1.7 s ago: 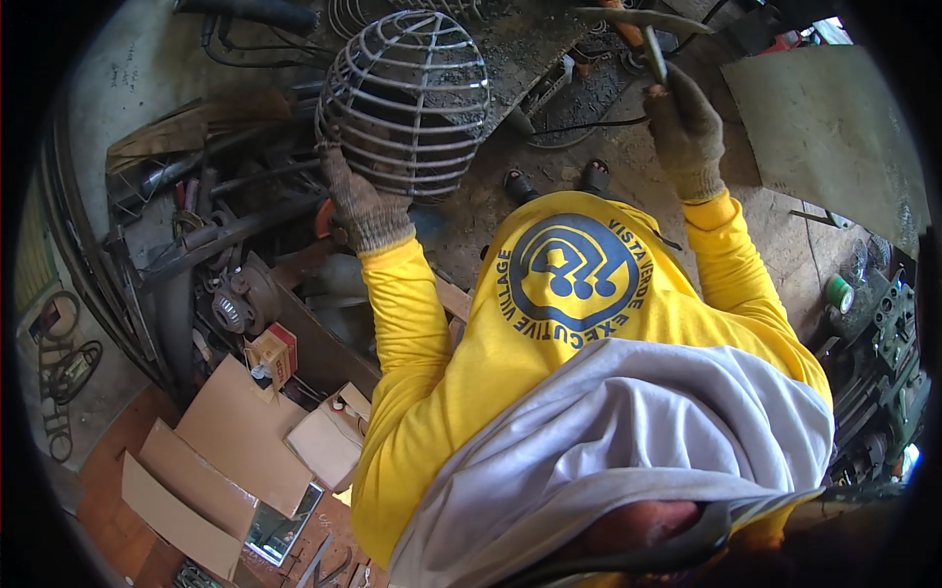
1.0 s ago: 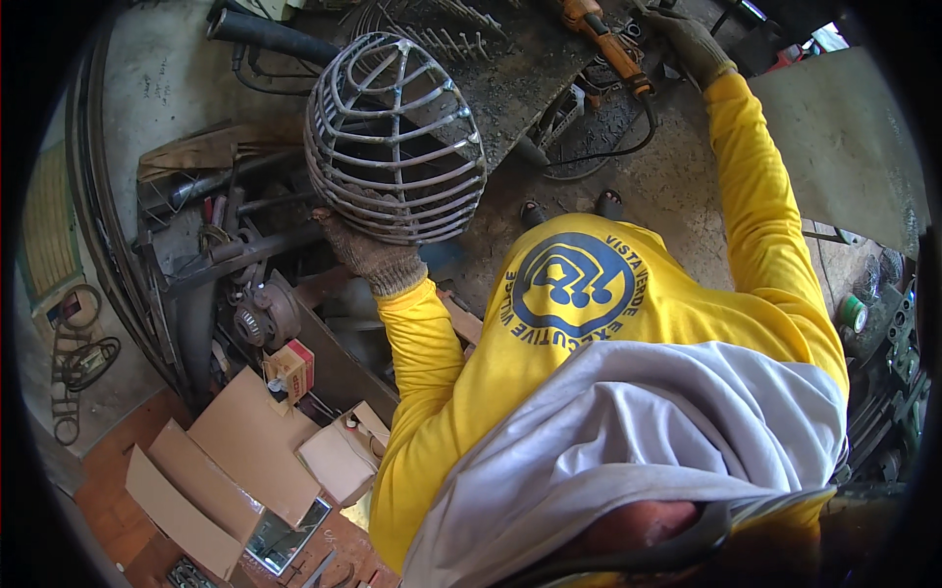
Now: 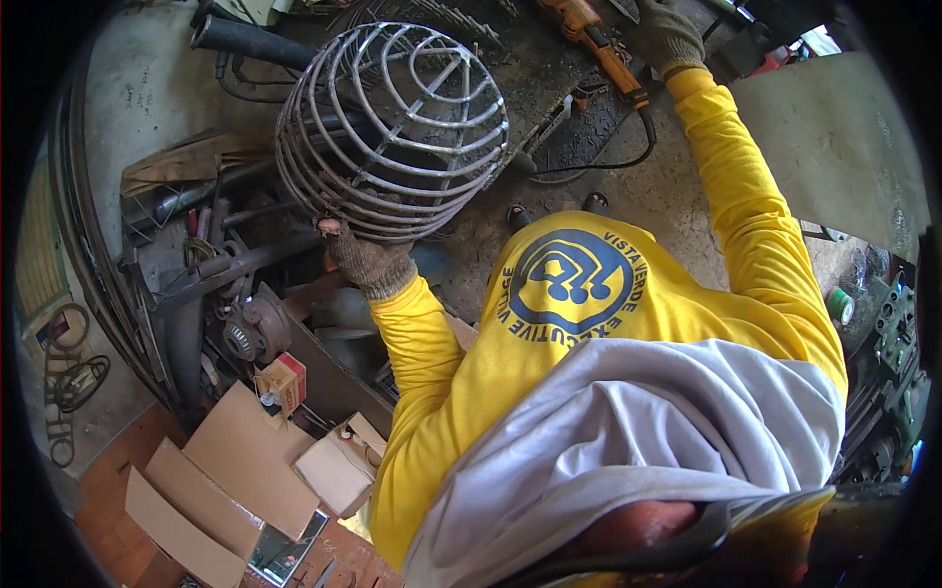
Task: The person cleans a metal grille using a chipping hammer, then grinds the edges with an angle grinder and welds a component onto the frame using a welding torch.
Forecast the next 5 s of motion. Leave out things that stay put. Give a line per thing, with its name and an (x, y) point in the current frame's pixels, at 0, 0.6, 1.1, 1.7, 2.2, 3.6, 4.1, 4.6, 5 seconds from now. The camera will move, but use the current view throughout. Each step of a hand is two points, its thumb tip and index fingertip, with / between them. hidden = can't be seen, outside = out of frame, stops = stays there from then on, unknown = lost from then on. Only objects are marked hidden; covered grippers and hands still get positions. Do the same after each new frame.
domed metal wire grille: (391, 129) (439, 112) (453, 107) (404, 124) (404, 124) (404, 124) (443, 102) (448, 92) (421, 123)
metal chipping hammer: (624, 9) (528, 13) stops
orange angle grinder: (595, 38) (593, 35) (605, 52) (545, 31) (561, 60) (583, 115) (604, 157) (619, 150) (640, 145)
left hand: (308, 233)/(326, 175) (382, 160)/(396, 125) (420, 157)/(423, 142) (518, 133)/(490, 104) (566, 113)/(582, 77) (620, 171)/(611, 121) (379, 58)/(376, 59) (371, 52)/(381, 47) (322, 123)/(326, 109)
right hand: (630, 19)/outside (601, 64)/(601, 69) (596, 56)/(589, 62) (579, 115)/(582, 91) (578, 209)/(567, 152) (607, 115)/(636, 45) (677, 145)/(687, 90) (658, 146)/(682, 92) (645, 141)/(684, 79)

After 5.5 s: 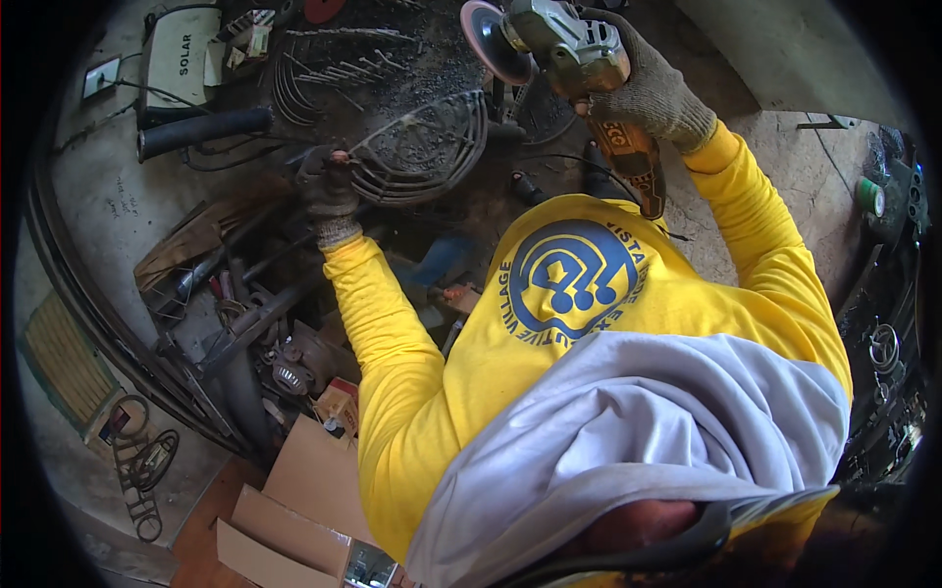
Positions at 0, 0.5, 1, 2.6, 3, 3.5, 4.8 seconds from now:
domed metal wire grille: (417, 148) (450, 162) (473, 149) (474, 165) stops
orange angle grinder: (589, 85) (569, 121) (568, 141) (553, 133) (553, 125) (546, 123) (537, 123)
left hand: (339, 150)/(341, 154) (377, 177)/(381, 180) (399, 163)/(403, 171) stops
right hand: (580, 109)/(572, 24) (572, 153)/(561, 72) (572, 184)/(571, 101) (561, 170)/(551, 87) (563, 164)/(547, 85) (555, 161)/(540, 83) (543, 153)/(543, 82)

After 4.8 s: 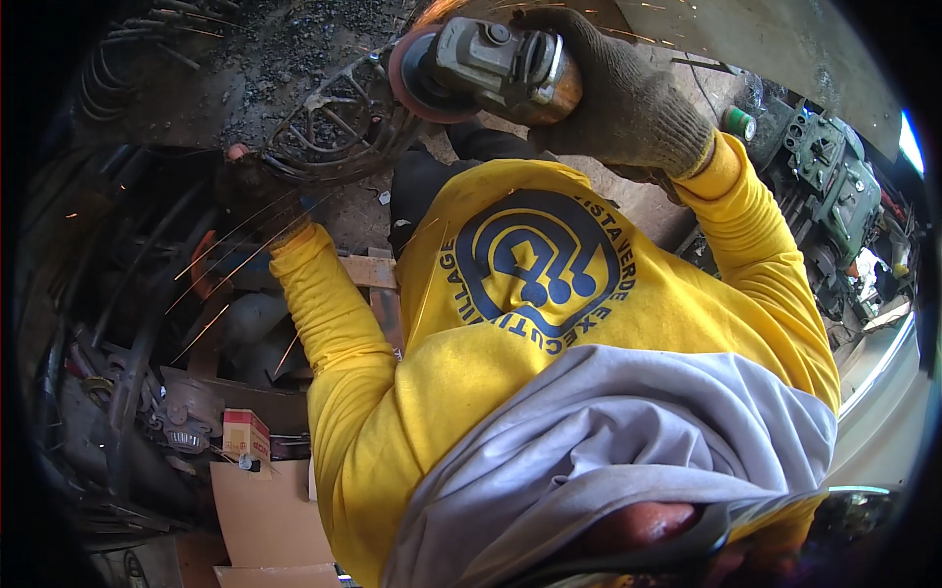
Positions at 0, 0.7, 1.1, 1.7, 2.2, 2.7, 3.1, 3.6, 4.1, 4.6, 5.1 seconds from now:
orange angle grinder: (518, 76) (514, 58) (514, 67) (527, 56) (518, 58) (531, 40) (522, 86) (519, 68) (525, 80) (527, 26) (498, 26)
left hand: (246, 143)/(249, 152) (245, 141)/(252, 150) (246, 140)/(252, 156) (253, 138)/(251, 156) (280, 144)/(238, 152) (258, 145)/(250, 163) (286, 144)/(238, 153) (280, 146)/(233, 154) (291, 144)/(233, 150) (285, 130)/(237, 142) (272, 132)/(248, 145)
right hand: (529, 123)/(534, 21) (533, 119)/(537, 3) (533, 115)/(528, 8) (544, 111)/(550, 9) (529, 104)/(528, 1) (546, 89)/outside (529, 126)/(523, 19) (538, 126)/(530, 8) (537, 133)/(520, 17) (565, 85)/outside (558, 87)/outside

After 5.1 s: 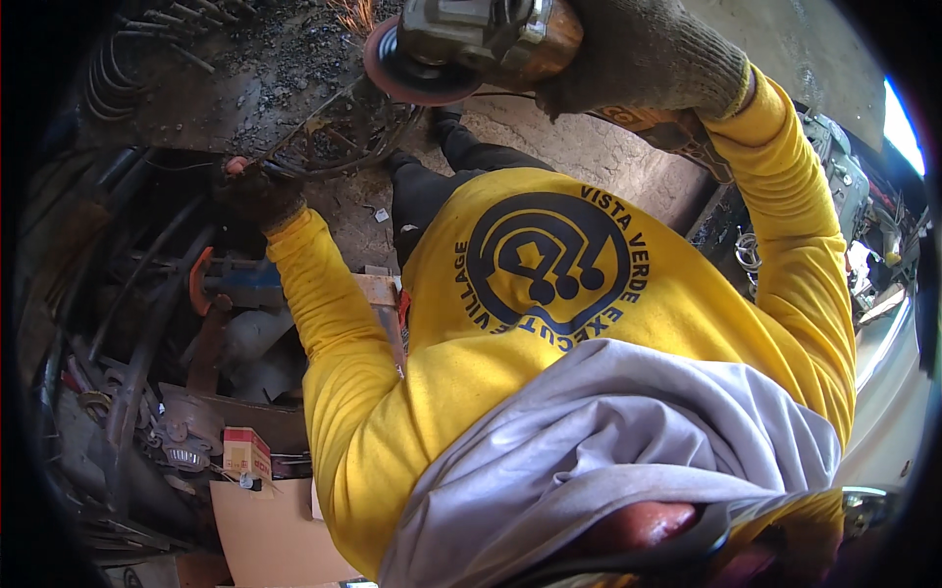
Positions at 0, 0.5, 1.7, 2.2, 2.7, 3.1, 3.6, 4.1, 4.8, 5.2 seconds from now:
domed metal wire grille: (343, 125) (358, 108) (377, 88) stops
orange angle grinder: (509, 41) (539, 29) (560, 90) (563, 87) (559, 83) (559, 86) (560, 84) (557, 87) (565, 90) (561, 79)
left hand: (275, 144)/(250, 157) (260, 137)/(251, 144) (314, 96)/(279, 87) (318, 103)/(275, 95) (320, 98)/(282, 95) (319, 96)/(284, 95) (308, 101)/(277, 97) stops
right hand: (566, 99)/outside (580, 81)/outside (560, 140)/(571, 39) (565, 143)/(576, 42) (562, 142)/(572, 38) (557, 141)/(568, 40) (566, 143)/(569, 35) (558, 142)/(570, 39) (562, 140)/(574, 41) (569, 140)/(569, 33)

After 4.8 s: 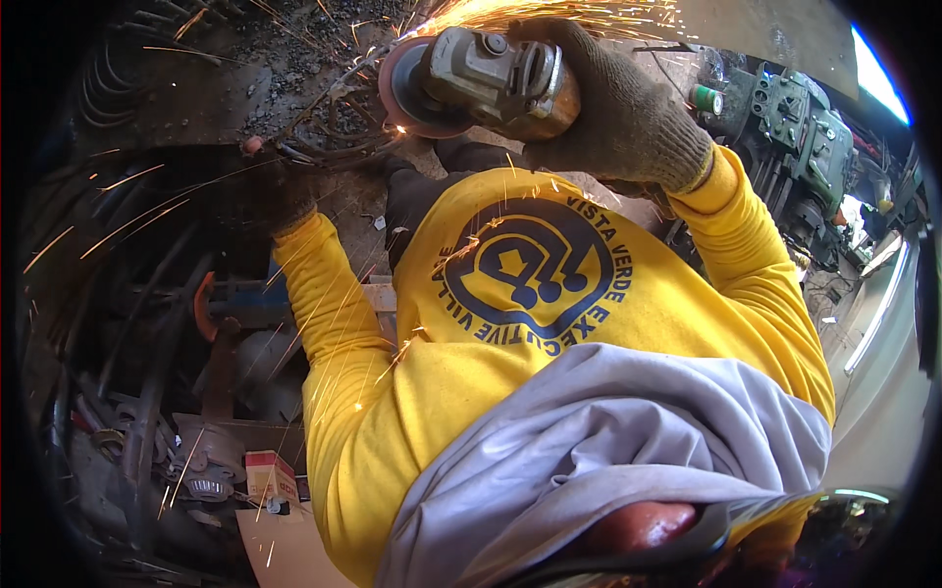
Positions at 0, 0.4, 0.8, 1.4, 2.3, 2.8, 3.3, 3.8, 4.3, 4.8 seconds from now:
domed metal wire grille: (343, 113) (340, 112) (339, 112) (355, 102) (333, 118) (322, 119) (318, 122) (326, 110) (342, 106) (322, 119)
orange angle grinder: (515, 88) (509, 78) (506, 73) (541, 91) (520, 97) (512, 93) (498, 85) (509, 97) (530, 112) (514, 116)
left hand: (277, 134)/(252, 134) (282, 136)/(251, 135) (273, 132)/(242, 138) (289, 123)/(249, 119) (287, 136)/(246, 139) (293, 138)/(242, 139) (289, 146)/(238, 146) (280, 142)/(245, 142) (305, 133)/(252, 138) (288, 141)/(241, 150)
right hand: (521, 140)/(516, 36) (529, 139)/(510, 30) (509, 126)/(511, 7) (546, 144)/(553, 41) (533, 149)/(517, 42) (526, 152)/(512, 39) (515, 151)/(505, 33) (515, 155)/(514, 33) (544, 174)/(528, 57) (525, 157)/(491, 62)

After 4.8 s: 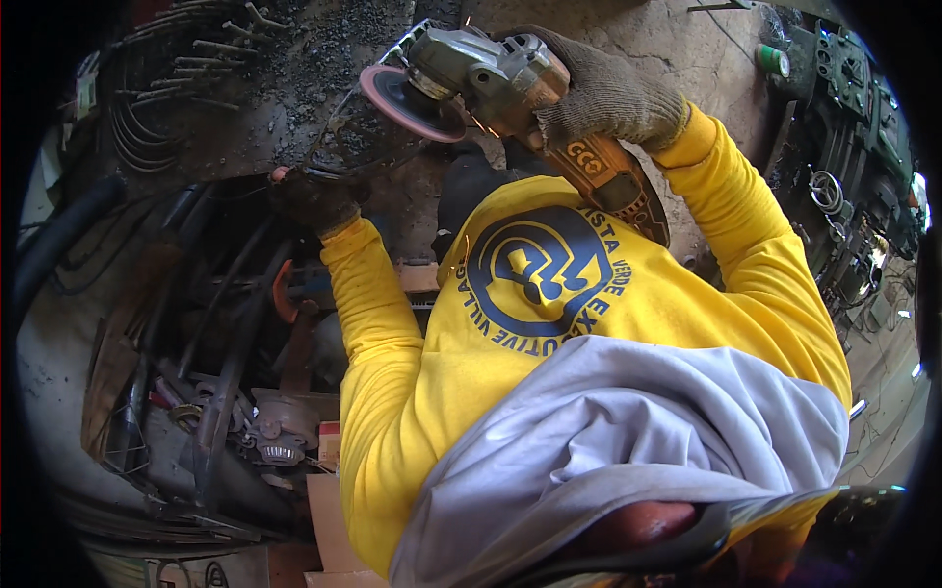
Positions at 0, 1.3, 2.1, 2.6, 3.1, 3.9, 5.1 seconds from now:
domed metal wire grille: (361, 125) (364, 119) (386, 114) (369, 125) (375, 116) (387, 125) (384, 126)
orange angle grinder: (527, 109) (522, 60) (473, 20) (473, 58) (497, 90) (514, 67) (540, 73)
left hand: (334, 148)/(286, 167) (344, 149)/(284, 159) (339, 142)/(290, 161) (340, 143)/(285, 158) (315, 145)/(296, 153) (301, 142)/(313, 157) (303, 146)/(316, 164)
right hand: (539, 151)/(497, 54) (539, 122)/(520, 3) (522, 75)/outside (520, 102)/outside (529, 136)/(480, 18) (562, 109)/(527, 2) (569, 129)/(532, 19)

